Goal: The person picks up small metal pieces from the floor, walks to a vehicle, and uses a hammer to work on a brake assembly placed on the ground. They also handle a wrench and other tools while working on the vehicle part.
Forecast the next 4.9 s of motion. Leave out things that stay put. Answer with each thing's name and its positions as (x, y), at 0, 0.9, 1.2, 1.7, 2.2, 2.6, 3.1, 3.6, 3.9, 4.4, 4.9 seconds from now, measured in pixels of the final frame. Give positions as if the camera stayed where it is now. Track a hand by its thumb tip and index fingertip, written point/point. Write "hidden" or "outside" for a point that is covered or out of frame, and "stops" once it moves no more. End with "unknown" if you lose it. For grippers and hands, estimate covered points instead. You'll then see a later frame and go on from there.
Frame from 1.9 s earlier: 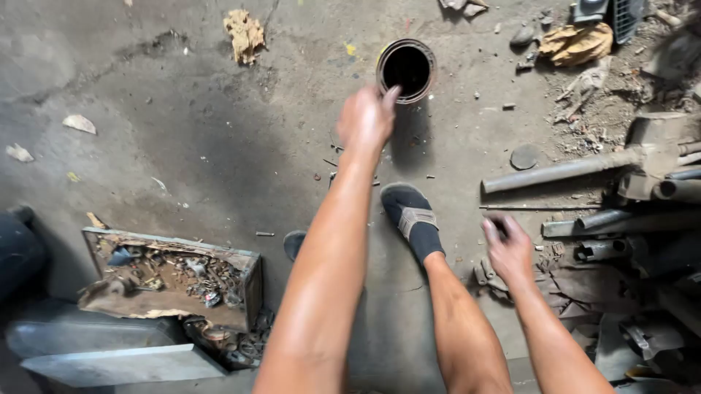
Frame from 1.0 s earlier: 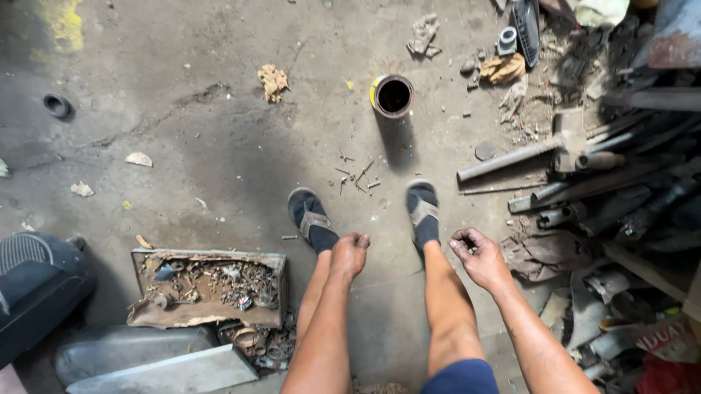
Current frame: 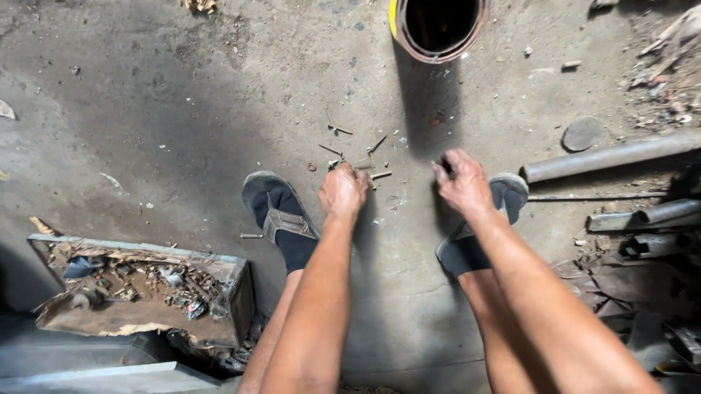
bunch of loose screws and nails: (376, 162) (376, 162) (376, 162) (375, 137) (372, 132) (436, 85) hidden hidden hidden hidden hidden
left hand: (362, 176)/(356, 183) (356, 118)/(341, 134) (360, 152)/(342, 167) (349, 146)/(349, 162) (346, 121)/(342, 135) (383, 48)/(376, 65) (321, 82)/(312, 94) (328, 145)/(319, 154) (336, 127)/(338, 135) (341, 117)/(343, 128) outside
right hand: (436, 169)/(444, 166) (402, 183)/(405, 168) (394, 170)/(392, 167) (375, 138)/(382, 129) (384, 132)/(383, 128) (444, 75)/(446, 72) (417, 38)/(432, 58) (375, 163)/(380, 162) (376, 158)/(374, 147) (384, 134)/(385, 140) outside

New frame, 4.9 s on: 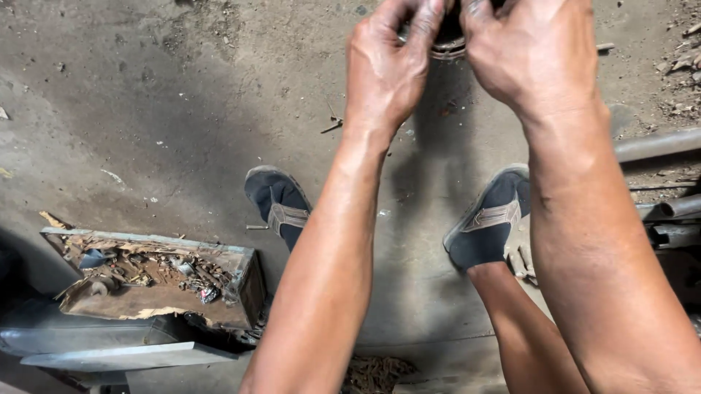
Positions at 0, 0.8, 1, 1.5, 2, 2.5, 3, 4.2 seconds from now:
yellow tin can: (442, 33) (442, 33) (442, 33) (442, 33) (649, 4) outside outside outside
long dark screw: (331, 128) (337, 119) (331, 113) hidden hidden hidden hidden hidden
thin metal screw: (348, 116) (355, 105) (355, 92) hidden hidden hidden hidden hidden
left hand: (437, 7)/(439, 6) (332, 129)/(327, 133) (330, 130)/(325, 131) outside (381, 146)/(379, 162) (437, 219)/(432, 234) (458, 255)/(456, 268) outside
right hand: outside/(494, 2) (367, 111)/(365, 114) (367, 116)/(368, 106) outside (650, 49)/(633, 54) outside outside outside

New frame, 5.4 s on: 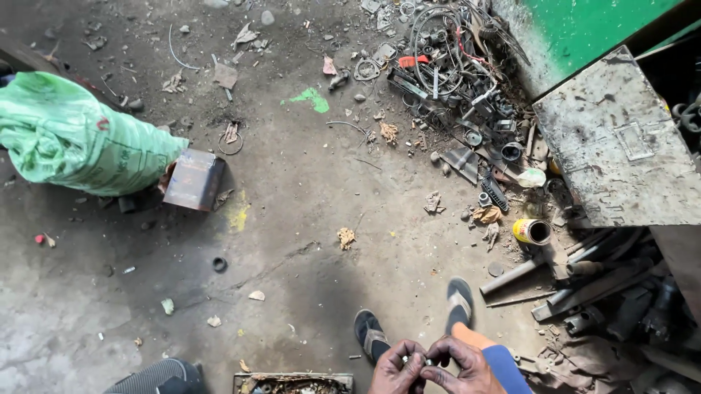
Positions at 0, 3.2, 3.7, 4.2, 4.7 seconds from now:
handful of short bolts: (407, 359) (433, 119) (449, 54) (454, 41) (456, 37)
small rusty threaded fitting: (428, 361) hidden (463, 58) (465, 34) (460, 44)
left hand: (420, 358)/(423, 358) (445, 115)/(440, 121) (458, 53)/(454, 52) (462, 37)/(461, 39) (457, 38)/(455, 39)
right hand: (425, 375)/(431, 362) (447, 115)/(448, 115) (468, 56)/(462, 58) (468, 31)/(464, 38) (460, 42)/(459, 48)

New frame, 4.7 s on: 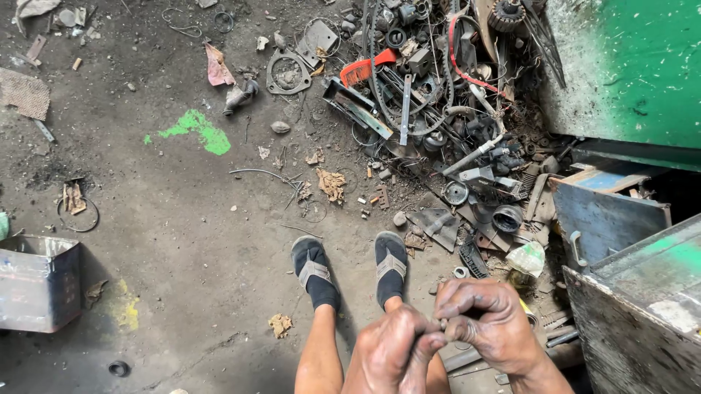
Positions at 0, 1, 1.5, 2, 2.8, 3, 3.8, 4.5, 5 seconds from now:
handful of short bolts: (436, 326) outside outside outside hidden hidden hidden hidden hidden
small rusty threaded fitting: (446, 323) outside outside outside hidden hidden hidden hidden hidden
left hand: (440, 334)/(432, 342) outside outside outside unknown
right hand: (447, 337)/(443, 325) outside outside outside unknown

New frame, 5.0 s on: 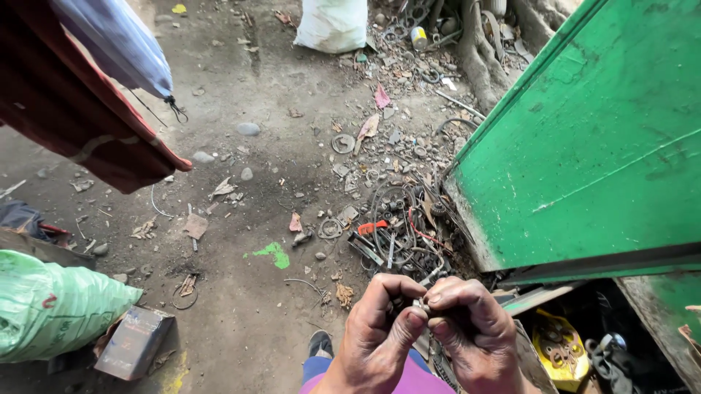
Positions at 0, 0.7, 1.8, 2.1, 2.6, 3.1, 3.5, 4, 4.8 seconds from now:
handful of short bolts: (417, 305) (410, 312) (411, 311) (418, 322) (426, 332) (428, 338) (429, 333) (437, 336) (446, 327)
small rusty threaded fitting: (428, 308) (427, 311) (421, 308) (425, 318) (434, 327) (440, 337) (442, 332) (449, 333) hidden
left hand: (423, 313)/(422, 294) (398, 303)/(396, 343) (400, 307)/(406, 333) (409, 316)/(405, 347) (425, 331)/(415, 350) (438, 342)/(433, 337) (438, 337)/(431, 325) (451, 345)/(437, 334) (458, 354)/(445, 364)
right hand: (431, 325)/(432, 308) (421, 328)/(433, 312) (435, 319)/(428, 291) (433, 336)/(434, 305) (435, 344)/(435, 323) (439, 349)/(447, 334) (438, 348)/(444, 323) (450, 343)/(451, 323) (463, 350)/(452, 324)

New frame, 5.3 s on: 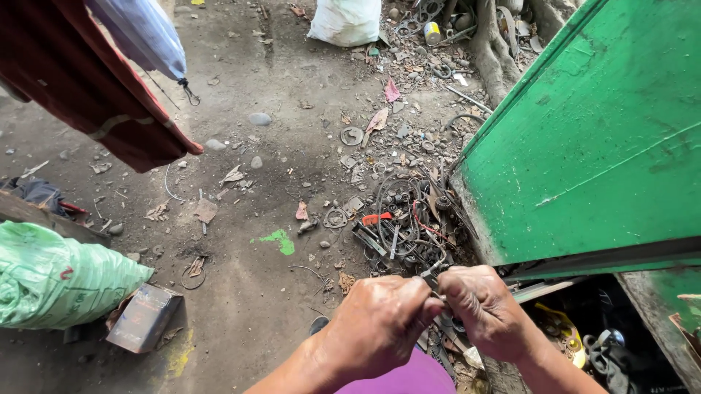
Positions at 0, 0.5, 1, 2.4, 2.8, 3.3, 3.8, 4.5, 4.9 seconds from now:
handful of short bolts: (436, 293) (439, 295) (458, 305) (447, 295) (437, 279) (428, 273) (422, 298) (436, 289) (435, 276)
small rusty threaded fitting: hidden hidden (467, 305) hidden (448, 268) (437, 267) (442, 281) (444, 280) (453, 261)
left hand: (440, 305)/(416, 312) (439, 302)/(427, 321) (456, 308)/(429, 321) (440, 297)/(423, 329) (428, 280)/(422, 312) (418, 271)/(426, 298) (422, 275)/(437, 297) (429, 290)/(433, 310) (436, 285)/(431, 291)
right hand: (443, 284)/(455, 313) (440, 310)/(439, 285) (489, 260)/(476, 303) (508, 252)/(505, 244) (474, 249)/(451, 247) (457, 264)/(446, 254) (452, 266)/(446, 262) (446, 288)/(438, 280) (468, 243)/(461, 252)

